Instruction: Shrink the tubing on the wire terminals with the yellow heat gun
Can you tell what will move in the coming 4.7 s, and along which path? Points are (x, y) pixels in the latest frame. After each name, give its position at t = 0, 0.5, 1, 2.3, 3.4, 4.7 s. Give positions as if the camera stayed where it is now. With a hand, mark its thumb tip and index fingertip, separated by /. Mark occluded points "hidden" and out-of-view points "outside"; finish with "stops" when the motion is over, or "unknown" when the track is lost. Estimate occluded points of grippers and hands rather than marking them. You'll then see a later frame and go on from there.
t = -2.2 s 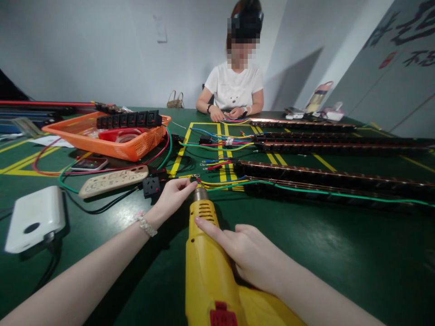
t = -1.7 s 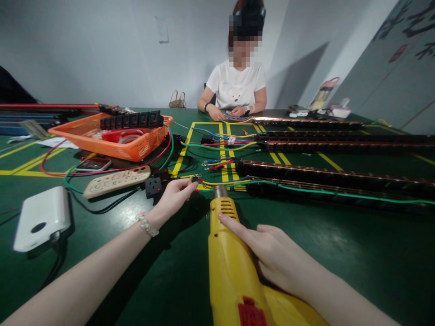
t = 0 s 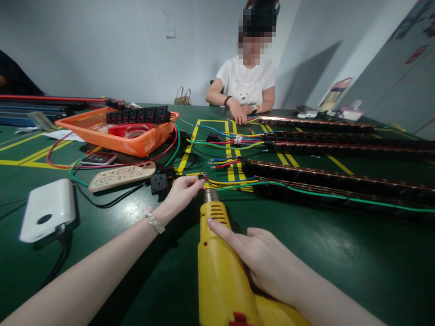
yellow heat gun: (223, 270) (215, 273) (216, 273) (283, 264) (262, 258) (219, 271)
right hand: (246, 255)/(208, 221) (242, 254)/(201, 220) (245, 252)/(203, 220) (307, 246)/(273, 212) (281, 241)/(249, 209) (246, 252)/(206, 219)

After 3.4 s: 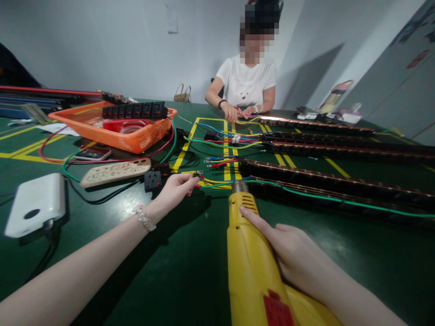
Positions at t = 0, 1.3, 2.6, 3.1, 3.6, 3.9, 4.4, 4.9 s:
yellow heat gun: (254, 259) (208, 271) (279, 265) (280, 262) (279, 261) (277, 266) (241, 262) (214, 265)
right hand: (273, 242)/(242, 209) (237, 253)/(198, 218) (310, 254)/(276, 212) (300, 249)/(286, 213) (301, 250)/(281, 242) (302, 255)/(285, 255) (266, 244)/(257, 250) (238, 239)/(235, 244)

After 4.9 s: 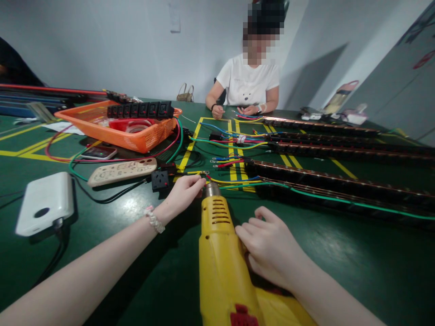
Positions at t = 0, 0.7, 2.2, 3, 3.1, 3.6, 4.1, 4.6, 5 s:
yellow heat gun: (224, 266) (230, 263) (297, 268) (225, 265) (220, 266) (221, 264) (284, 266) (279, 285) (275, 295)
long black socket strip with colored wires: (315, 197) (320, 199) (323, 199) (319, 198) (320, 199) (324, 200) (326, 199) (344, 204) (380, 213)
left hand: (207, 179)/(202, 192) (207, 179)/(202, 194) (207, 180)/(202, 195) (208, 179)/(201, 192) (208, 179)/(201, 192) (208, 179)/(199, 192) (209, 180)/(201, 194) (211, 193)/(209, 191) (259, 188)/(254, 185)
right hand: (248, 240)/(245, 246) (259, 243)/(252, 247) (323, 247)/(309, 254) (250, 241)/(245, 246) (246, 243)/(241, 247) (250, 244)/(244, 248) (313, 244)/(297, 251) (312, 267)/(301, 274) (301, 281)/(295, 278)

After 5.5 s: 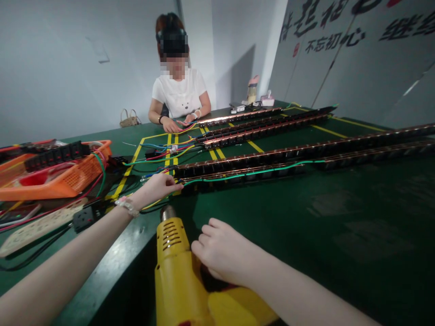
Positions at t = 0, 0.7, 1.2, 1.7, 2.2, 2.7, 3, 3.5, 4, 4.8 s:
yellow heat gun: (180, 279) (183, 283) (184, 283) (194, 284) (198, 276) (201, 274) (201, 276) (165, 285) (149, 278) (175, 265)
long black socket strip with colored wires: (260, 176) (263, 178) (258, 180) (250, 181) (231, 182) (224, 185) (223, 187) (217, 189) stops
left hand: (184, 186)/(172, 191) (205, 187)/(188, 198) (171, 204)/(173, 207) (162, 218)/(165, 213) (157, 216)/(160, 218) (156, 213)/(156, 215) (155, 209)/(148, 214) (145, 199)/(141, 214) (138, 195)/(135, 208) (137, 197)/(135, 210)
right hand: (201, 257)/(200, 253) (205, 258)/(202, 254) (210, 258)/(204, 261) (213, 256)/(210, 263) (213, 255)/(211, 268) (214, 256)/(211, 268) (212, 254)/(210, 265) (187, 247)/(175, 245) (176, 248)/(134, 229) (199, 235)/(162, 217)

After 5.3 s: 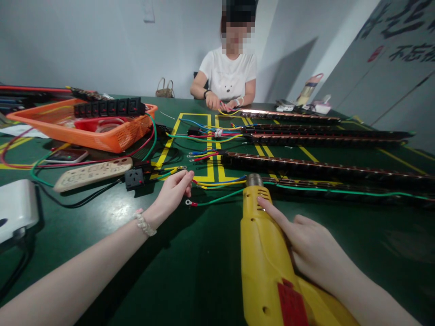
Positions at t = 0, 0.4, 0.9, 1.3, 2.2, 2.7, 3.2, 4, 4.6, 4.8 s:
yellow heat gun: (268, 254) (263, 255) (226, 260) (209, 262) (209, 260) (230, 257) (257, 254) (257, 253) (207, 257) (207, 258)
long black socket strip with colored wires: (306, 190) (303, 188) (300, 188) (300, 189) (300, 188) (301, 188) (303, 187) (300, 187) (294, 185) (295, 186)
right hand: (289, 232)/(262, 200) (286, 235)/(255, 203) (247, 239)/(213, 208) (230, 237)/(199, 208) (241, 240)/(204, 205) (259, 238)/(226, 203) (284, 235)/(254, 201) (279, 233)/(252, 200) (229, 235)/(203, 209) (227, 236)/(202, 212)

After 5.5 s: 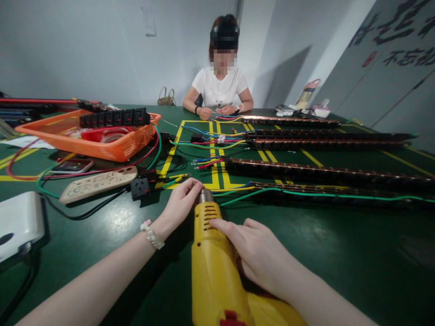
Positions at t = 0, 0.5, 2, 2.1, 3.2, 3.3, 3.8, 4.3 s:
yellow heat gun: (216, 270) (235, 270) (231, 270) (225, 270) (274, 265) (274, 265) (274, 264) (237, 267)
long black socket strip with colored wires: (309, 196) (305, 194) (302, 192) (302, 193) (303, 194) (304, 194) (303, 193) (300, 192)
left hand: (203, 183)/(204, 189) (203, 184)/(203, 191) (204, 183)/(209, 184) (204, 184)/(208, 185) (200, 202)/(207, 197) (199, 200)/(207, 193) (200, 188)/(204, 185) (200, 187)/(204, 185)
right hand: (238, 248)/(210, 223) (262, 248)/(230, 222) (256, 246)/(224, 217) (251, 247)/(219, 218) (299, 251)/(273, 216) (300, 252)/(274, 215) (299, 253)/(273, 214) (260, 251)/(228, 211)

